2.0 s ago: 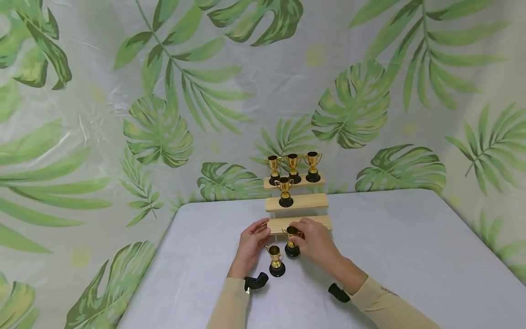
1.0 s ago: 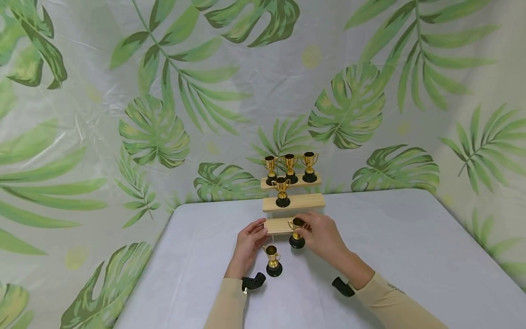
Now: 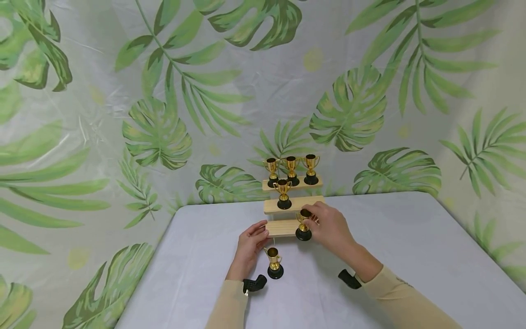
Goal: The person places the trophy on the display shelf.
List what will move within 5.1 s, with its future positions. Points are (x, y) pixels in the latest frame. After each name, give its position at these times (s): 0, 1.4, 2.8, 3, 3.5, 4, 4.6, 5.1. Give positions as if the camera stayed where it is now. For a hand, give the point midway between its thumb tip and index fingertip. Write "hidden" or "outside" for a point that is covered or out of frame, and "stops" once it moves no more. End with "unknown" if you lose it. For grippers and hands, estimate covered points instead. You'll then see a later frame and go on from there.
small gold trophy with black base: (304, 226) (307, 206) (304, 195) stops
right hand: (305, 215) (308, 197) (305, 184) stops

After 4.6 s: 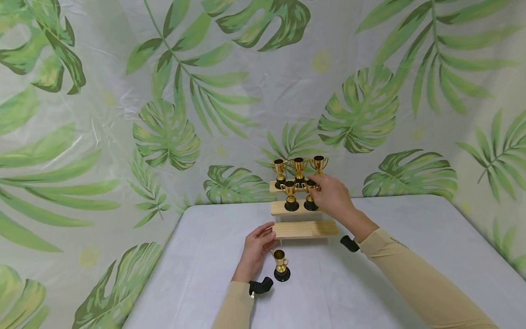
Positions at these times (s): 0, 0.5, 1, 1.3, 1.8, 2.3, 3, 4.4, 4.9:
right hand: (310, 184) (311, 184) (311, 181) (311, 178) (316, 175) (315, 182) (308, 206) (282, 245) (279, 254)

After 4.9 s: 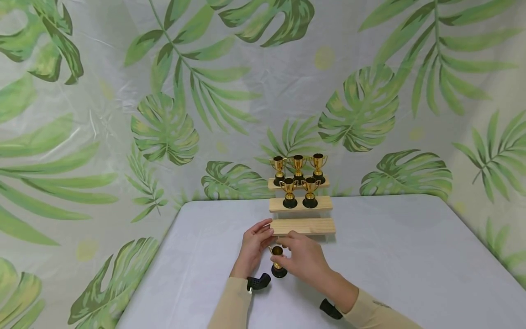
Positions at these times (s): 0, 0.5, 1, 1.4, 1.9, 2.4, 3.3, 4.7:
small gold trophy with black base: (279, 261) (279, 261) (283, 259) (286, 259) (292, 254) (295, 247) (301, 238) (301, 218)
right hand: (277, 251) (280, 255) (282, 251) (285, 249) (292, 244) (296, 239) (300, 229) (301, 209)

